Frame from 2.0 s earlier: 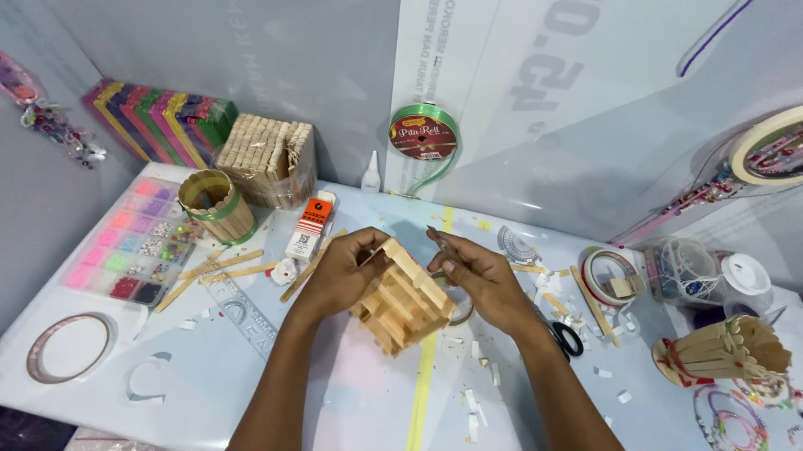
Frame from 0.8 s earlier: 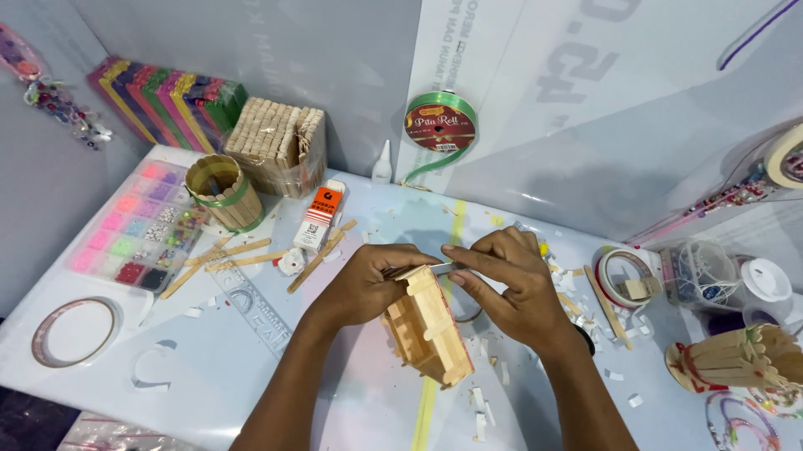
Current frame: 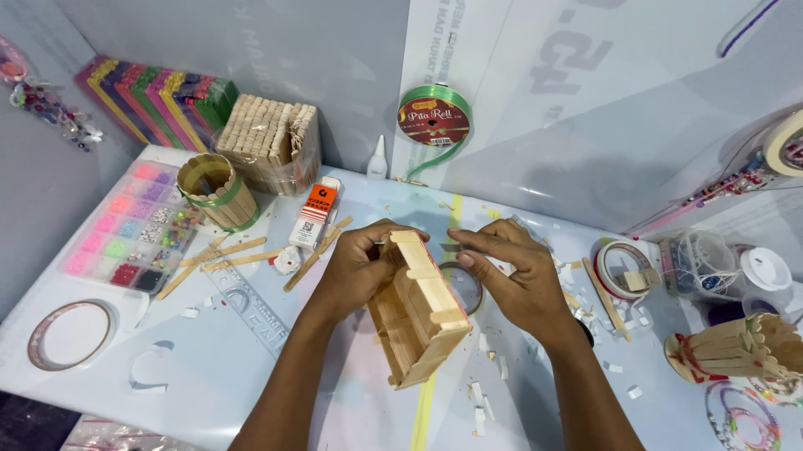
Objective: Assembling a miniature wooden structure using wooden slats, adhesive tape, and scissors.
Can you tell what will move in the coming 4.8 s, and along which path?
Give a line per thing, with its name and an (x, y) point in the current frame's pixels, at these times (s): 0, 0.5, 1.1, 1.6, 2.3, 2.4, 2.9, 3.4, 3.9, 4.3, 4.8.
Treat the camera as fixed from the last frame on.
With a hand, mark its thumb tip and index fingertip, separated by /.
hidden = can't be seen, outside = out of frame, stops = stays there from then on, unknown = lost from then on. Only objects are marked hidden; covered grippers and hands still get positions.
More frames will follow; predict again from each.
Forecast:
popsicle-stick box with dividers: (418, 309) (417, 299) (418, 301) (413, 299) (409, 266) (411, 262) (443, 245) (455, 225) (458, 213) (457, 211) (437, 213)
yellow utility knife: (459, 257) (458, 265) (462, 277) (465, 289) (502, 246) (494, 253) (516, 250) (527, 243) (534, 239) (535, 238) (519, 244)
left hand: (417, 251)/(425, 235) (408, 241)/(414, 231) (410, 243)/(417, 230) (406, 242)/(415, 225) (379, 217)/(384, 203) (375, 215)/(378, 204) (406, 234)/(400, 203) (437, 250)/(419, 209) (439, 250)/(413, 203) (433, 245)/(409, 198) (420, 234)/(400, 199)
right hand: (462, 256)/(453, 230) (466, 271)/(452, 248) (470, 280)/(457, 264) (471, 289)/(454, 278) (465, 259)/(464, 240) (454, 279)/(462, 254) (488, 230)/(489, 233) (501, 217)/(495, 216) (505, 214)/(505, 213) (504, 214)/(504, 215) (482, 229)/(485, 215)

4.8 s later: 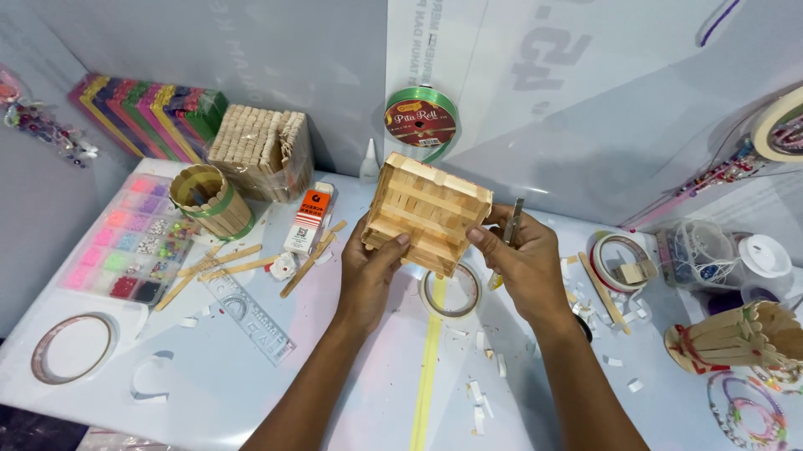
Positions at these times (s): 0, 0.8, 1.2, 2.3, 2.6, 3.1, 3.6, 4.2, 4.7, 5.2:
popsicle-stick box with dividers: (427, 214) (413, 211) (360, 198) (409, 230) (414, 231) (413, 231) (416, 238) (426, 246) (429, 244) (420, 244)
yellow utility knife: (508, 242) (483, 247) (506, 235) (495, 245) (494, 247) (492, 261) (482, 260) hidden hidden (488, 261)
left hand: (409, 236)/(390, 202) (415, 236)/(395, 205) (357, 216)/(331, 191) (398, 231)/(367, 190) (400, 235)/(368, 190) (402, 233)/(369, 190) (404, 239)/(377, 197) (400, 253)/(389, 197) (392, 248)/(388, 200) (396, 243)/(383, 199)
right hand: (471, 228)/(474, 214) (465, 232)/(461, 221) (494, 221)/(485, 204) (494, 246)/(491, 233) (501, 251)/(496, 235) (505, 268)/(490, 241) (489, 268)/(482, 242) (480, 254)/(469, 230) (472, 260)/(464, 247) (457, 272)/(453, 256)

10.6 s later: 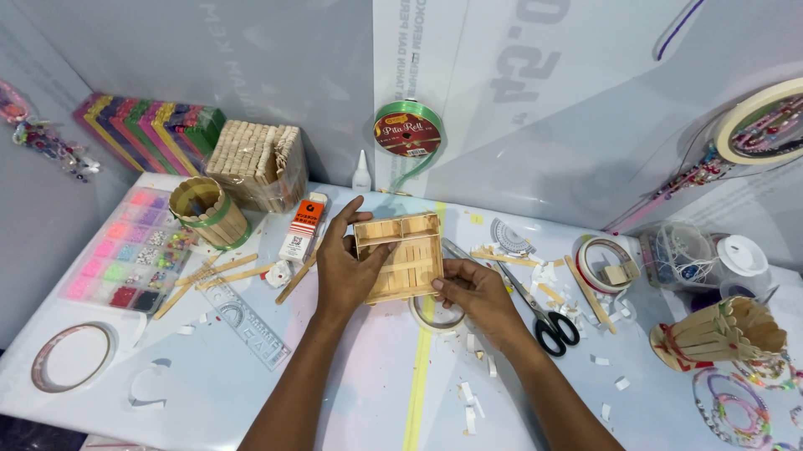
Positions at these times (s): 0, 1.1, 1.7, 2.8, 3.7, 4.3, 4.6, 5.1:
popsicle-stick box with dividers: (400, 258) (381, 246) (377, 241) (387, 247) stops
thin white tape roll: (438, 304) (469, 297) (464, 298) (473, 297) stops
left hand: (392, 248)/(357, 200) (368, 234)/(332, 192) (368, 234)/(324, 192) (377, 237)/(338, 195) (382, 232)/(379, 228) stops
right hand: (432, 284)/(435, 268) (450, 323)/(466, 329) (452, 305)/(442, 295) (404, 294)/(397, 288) (403, 296)/(401, 291) (402, 291)/(404, 293) stops

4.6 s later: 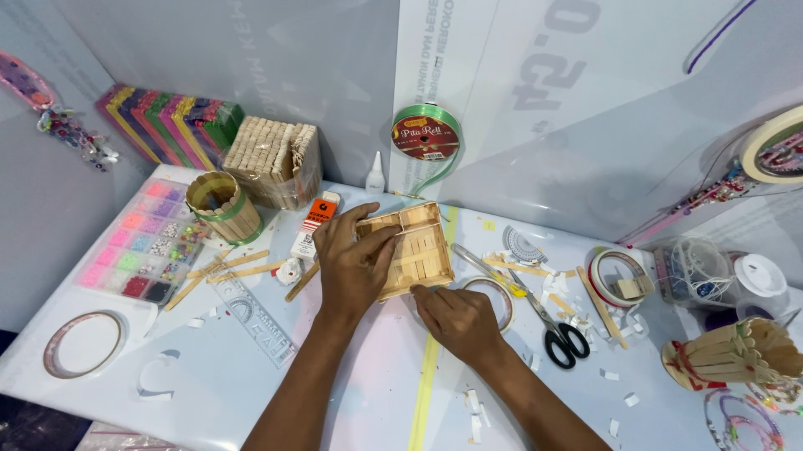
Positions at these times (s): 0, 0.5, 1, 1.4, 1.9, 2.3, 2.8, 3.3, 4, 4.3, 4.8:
popsicle-stick box with dividers: (408, 249) (407, 248) (408, 249) (410, 249) (411, 249) (410, 251) (411, 251) (402, 261) (414, 257) (411, 260) (402, 289)
long wooden slat: (516, 267) (516, 267) (516, 267) (516, 267) (516, 267) (516, 267) (516, 267) (516, 267) (514, 233) (451, 257) (493, 239)
left hand: (396, 237)/(395, 233) (395, 235)/(395, 232) (396, 235)/(396, 232) (397, 237)/(397, 234) (398, 237)/(398, 234) (397, 238)/(399, 235) (398, 240)/(399, 236) (395, 250)/(400, 241) (400, 244)/(403, 238) (402, 246)/(403, 241) (393, 268)/(396, 266)
right hand: (415, 295)/(418, 296) (418, 294)/(419, 296) (418, 296)/(414, 290) (421, 295)/(416, 286) (422, 295)/(417, 282) (419, 298)/(414, 291) (419, 299)/(413, 293) (518, 252)/(514, 246) (522, 259)/(522, 254) (449, 295)/(449, 290) (499, 253)/(499, 249)

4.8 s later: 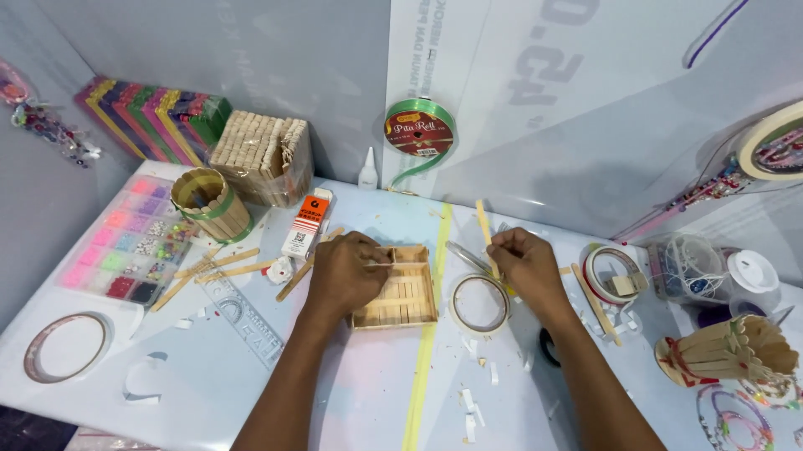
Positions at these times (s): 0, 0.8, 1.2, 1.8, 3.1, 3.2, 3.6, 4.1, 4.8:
popsicle-stick box with dividers: (393, 288) (371, 296) (375, 298) (385, 296) stops
long wooden slat: (487, 237) (531, 220) (549, 221) (513, 246) (462, 272) (462, 272) hidden hidden hidden
short wooden slat piece: hidden hidden hidden hidden (542, 267) (532, 250) (443, 247) (426, 244) (385, 271)
left hand: (385, 266)/(388, 264) (363, 280)/(373, 275) (368, 284)/(377, 276) (374, 285)/(385, 269) (388, 290)/(388, 268) (391, 284)/(387, 265) (425, 274)/(420, 258) (410, 249)/(416, 251) (367, 280)/(377, 265)
right hand: (492, 251)/(493, 246) (520, 235)/(520, 228) (533, 244)/(557, 192) (514, 246)/(522, 201) (550, 282)/(553, 270) (538, 267)/(534, 244) (453, 243)/(450, 232) (442, 242)/(438, 240) (406, 272)/(399, 268)

